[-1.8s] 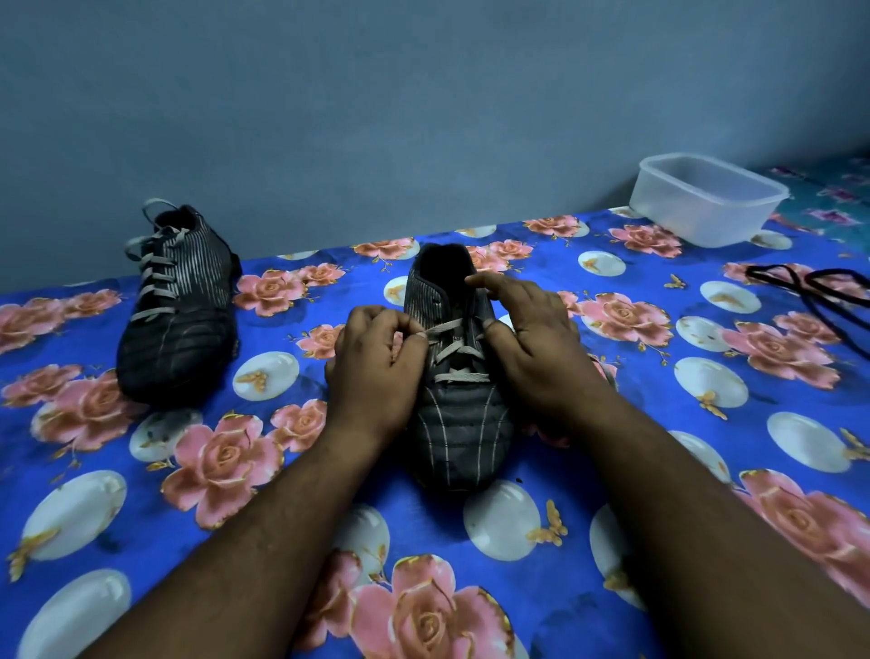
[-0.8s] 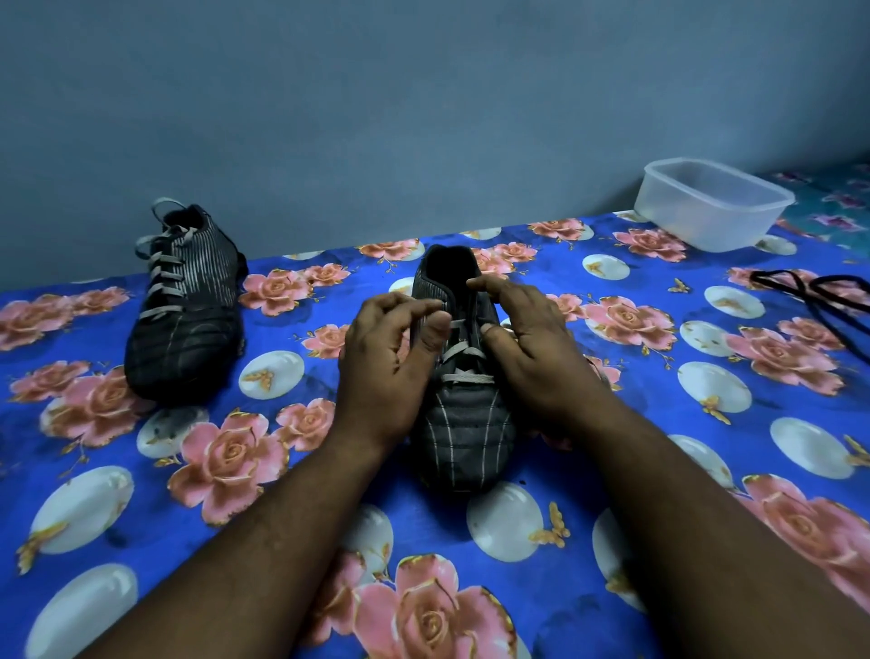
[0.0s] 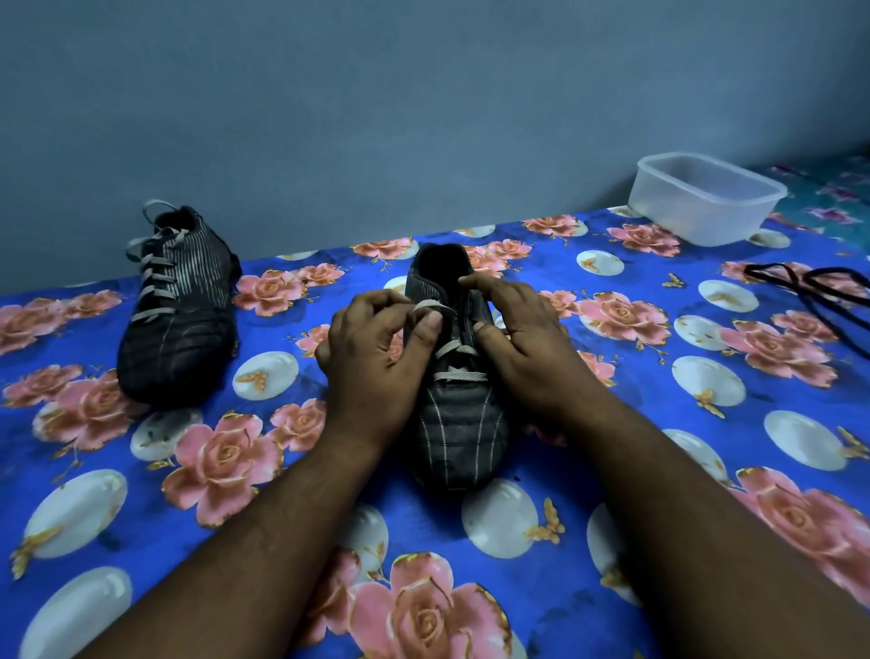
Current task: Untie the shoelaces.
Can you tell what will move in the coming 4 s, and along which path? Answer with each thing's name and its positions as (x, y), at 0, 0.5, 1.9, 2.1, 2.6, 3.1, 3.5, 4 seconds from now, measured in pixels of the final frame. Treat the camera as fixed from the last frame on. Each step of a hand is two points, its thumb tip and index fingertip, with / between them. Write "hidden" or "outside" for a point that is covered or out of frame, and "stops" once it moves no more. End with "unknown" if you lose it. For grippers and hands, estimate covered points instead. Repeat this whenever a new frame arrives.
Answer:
left hand: (437, 315)/(431, 315) (439, 318)/(444, 324) (420, 304)/(406, 281) (436, 321)/(430, 319) (436, 315)/(435, 316) (388, 297)/(363, 280) (423, 318)/(417, 324) (406, 298)/(390, 286)

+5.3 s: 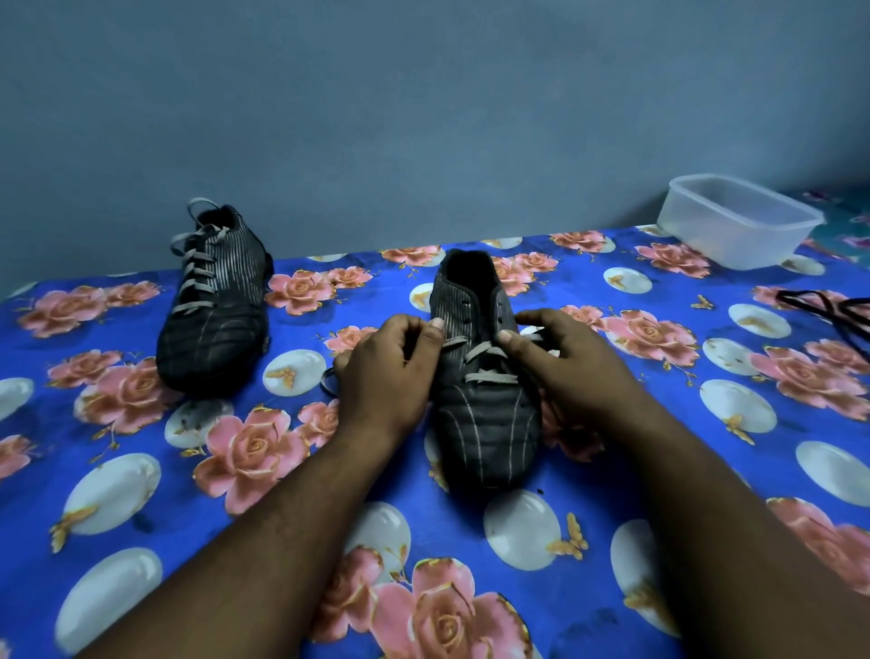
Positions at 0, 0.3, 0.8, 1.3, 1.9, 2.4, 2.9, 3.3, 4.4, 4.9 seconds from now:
grey shoelace: (480, 351) (480, 351) (481, 344) (485, 340) (496, 335) (483, 341) (522, 331) (485, 340) (520, 332) (484, 341)
left hand: (435, 319)/(430, 344) (447, 322)/(438, 317) (497, 357)/(459, 299) stops
right hand: (502, 333)/(508, 321) (498, 331)/(507, 317) (497, 341)/(499, 351) (500, 324)/(510, 347) (527, 317)/(531, 332) (493, 335)/(504, 339) (578, 296)/(578, 311) (501, 330)/(507, 330) (562, 288)/(562, 300) (498, 332)/(505, 332)

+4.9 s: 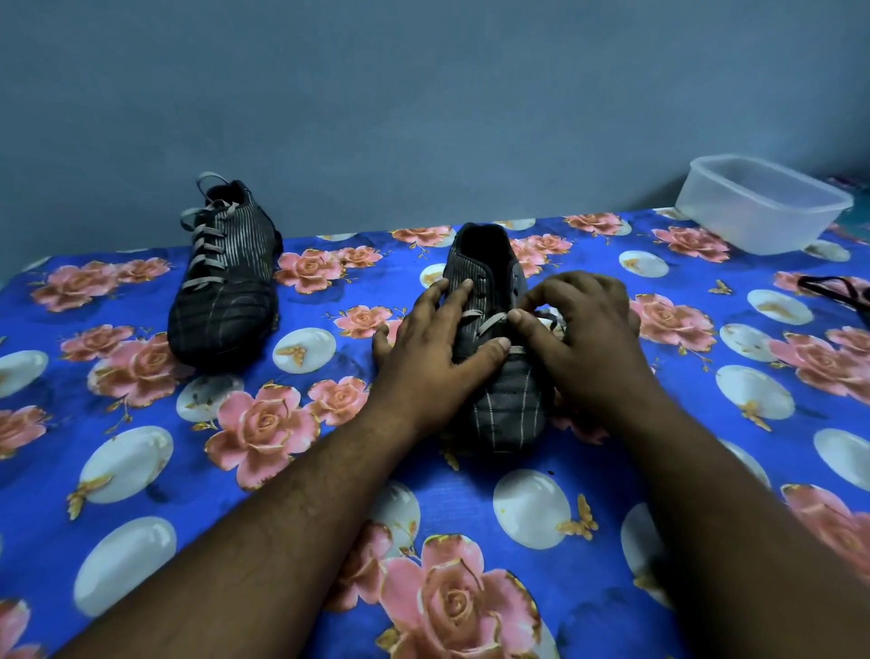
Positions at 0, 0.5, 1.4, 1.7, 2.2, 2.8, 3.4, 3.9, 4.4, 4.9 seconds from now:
grey shoelace: (496, 321) (540, 317) (559, 326) (562, 329) (500, 330) (491, 324) (480, 322) (489, 323) (491, 309) (489, 320)
left hand: (504, 339)/(471, 280) (502, 339)/(472, 279) (502, 340)/(472, 278) (502, 321)/(480, 289) (488, 327)/(488, 323) (476, 321)/(481, 328) (454, 316)/(475, 320) (474, 318)/(480, 321) (476, 301)/(476, 297) (481, 317)/(474, 317)
right hand: (511, 312)/(518, 313) (615, 271)/(610, 285) (619, 243)/(606, 257) (626, 272)/(631, 271) (525, 310)/(514, 278) (510, 319)/(513, 288) (493, 326)/(510, 287) (491, 338)/(513, 288) stops

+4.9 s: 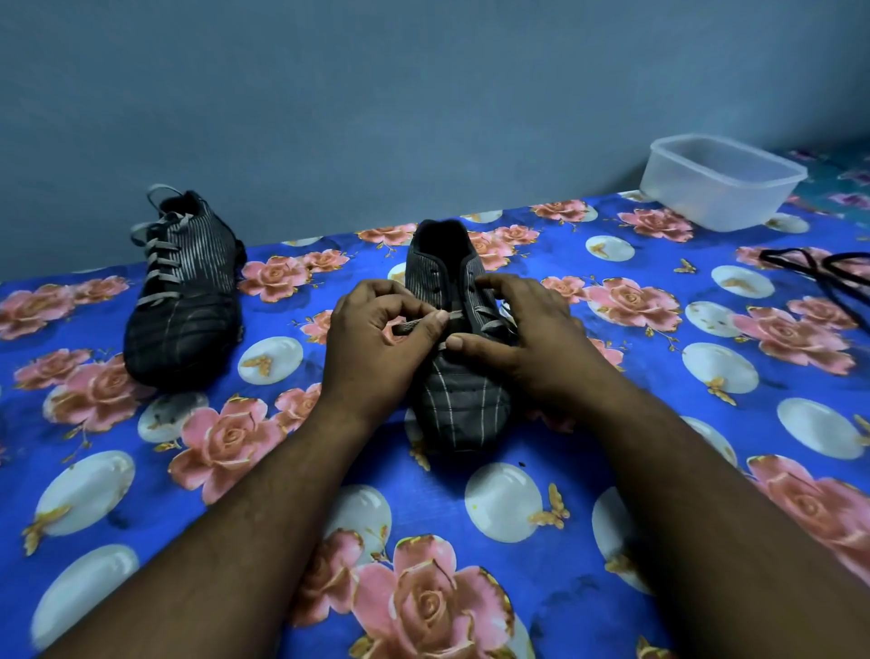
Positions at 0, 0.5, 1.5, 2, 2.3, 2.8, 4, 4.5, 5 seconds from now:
grey shoelace: (451, 317) (445, 306) (452, 314) (424, 295) (453, 313) (426, 299) (453, 343) (438, 337) (441, 340)
left hand: (443, 314)/(437, 314) (422, 291)/(418, 279) (441, 311)/(438, 307) (359, 280)/(344, 275) (443, 312)/(440, 305) (375, 285)/(366, 279) (428, 319)/(432, 284) (365, 319)/(359, 284) (470, 339)/(431, 267)
right hand: (451, 339)/(475, 282) (451, 340)/(476, 281) (449, 340)/(476, 280) (451, 338)/(476, 281) (450, 340)/(475, 283) (450, 340)/(475, 281) (461, 324)/(460, 319) (458, 326)/(455, 322) (454, 328)/(445, 319)

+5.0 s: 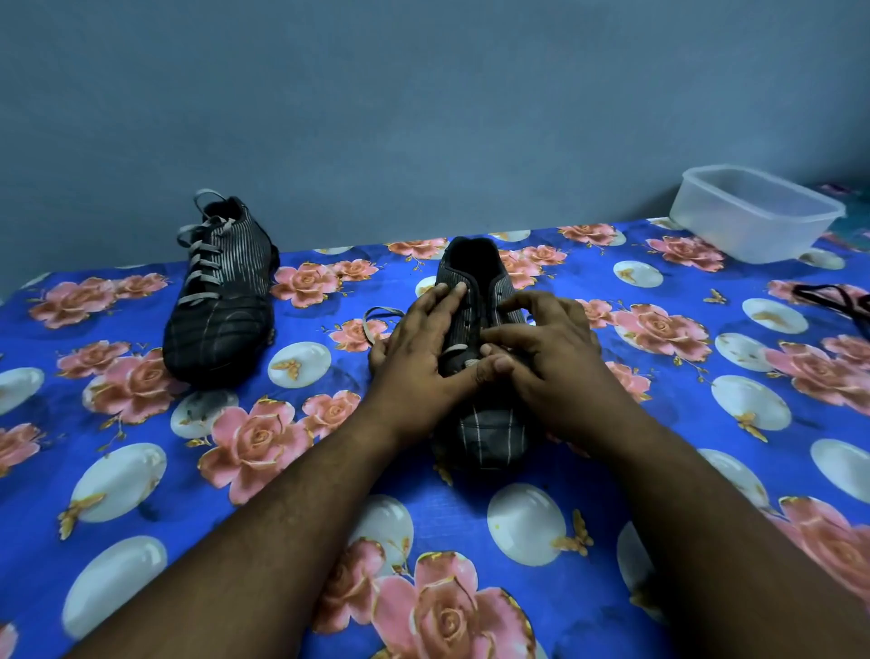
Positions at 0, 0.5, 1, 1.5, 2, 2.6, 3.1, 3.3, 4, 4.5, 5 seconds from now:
grey shoelace: (469, 356) (475, 355) (485, 347) (480, 350) (479, 354) (490, 347) (500, 349) (492, 352) (481, 357) stops
left hand: (501, 357)/(463, 284) (511, 368)/(465, 281) (515, 371)/(468, 286) stops
right hand: (483, 345)/(474, 335) (482, 344)/(478, 347) (489, 314)/(496, 338) (488, 334)/(494, 344) (483, 334)/(506, 338) (504, 308)/(511, 338) (521, 312)/(528, 335) (496, 320)/(508, 349) (488, 351)/(490, 346) (509, 355)/(504, 346) (510, 360)/(498, 361)

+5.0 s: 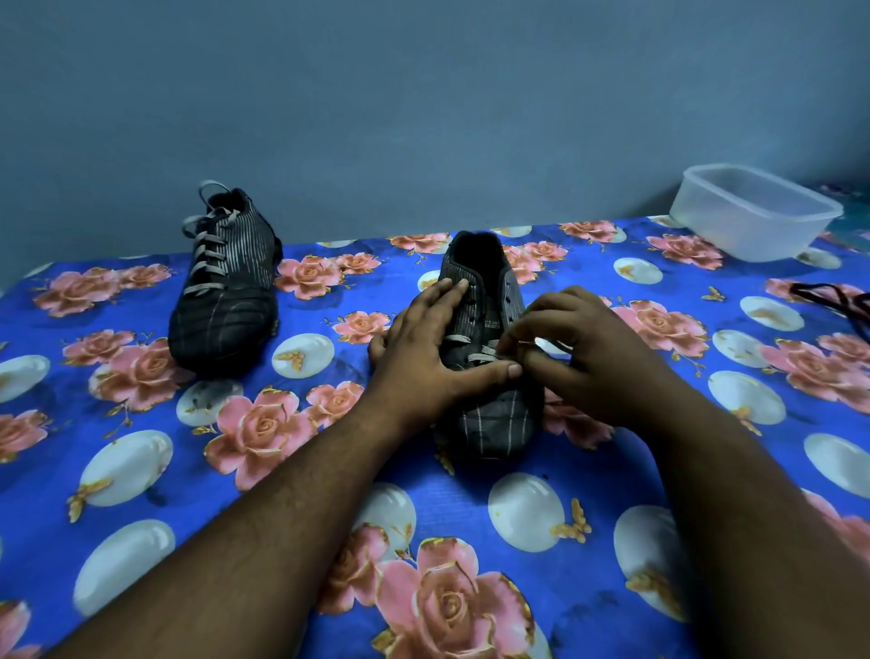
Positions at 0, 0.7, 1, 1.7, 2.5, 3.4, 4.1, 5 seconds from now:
grey shoelace: (489, 351) (499, 334) (500, 329) (490, 339) stops
right hand: (512, 352)/(500, 353) (521, 332)/(520, 334) (519, 313)/(518, 323) (497, 332)/(497, 320) (504, 326)/(505, 312) (508, 324)/(516, 321) (501, 327)/(502, 315) (504, 325)/(510, 322)

